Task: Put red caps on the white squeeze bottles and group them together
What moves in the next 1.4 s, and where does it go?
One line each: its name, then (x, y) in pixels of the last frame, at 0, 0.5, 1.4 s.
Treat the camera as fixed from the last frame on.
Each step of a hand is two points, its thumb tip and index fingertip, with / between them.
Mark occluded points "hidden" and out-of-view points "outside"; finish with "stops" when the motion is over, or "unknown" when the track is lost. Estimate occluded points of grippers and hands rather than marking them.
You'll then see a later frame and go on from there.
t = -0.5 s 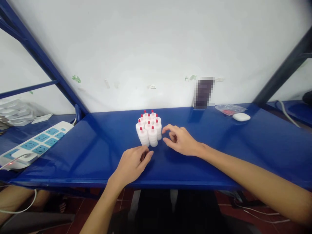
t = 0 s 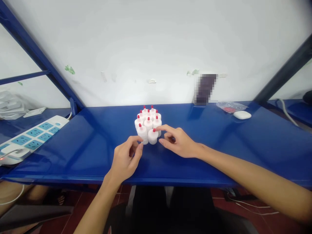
white squeeze bottle with red cap: (153, 136) (153, 135) (155, 153)
left hand: (141, 145)/(143, 142) (151, 150)/(151, 129) (158, 154)/(156, 146)
right hand: (161, 142)/(154, 132) (161, 140)/(153, 128) (162, 151)/(155, 147)

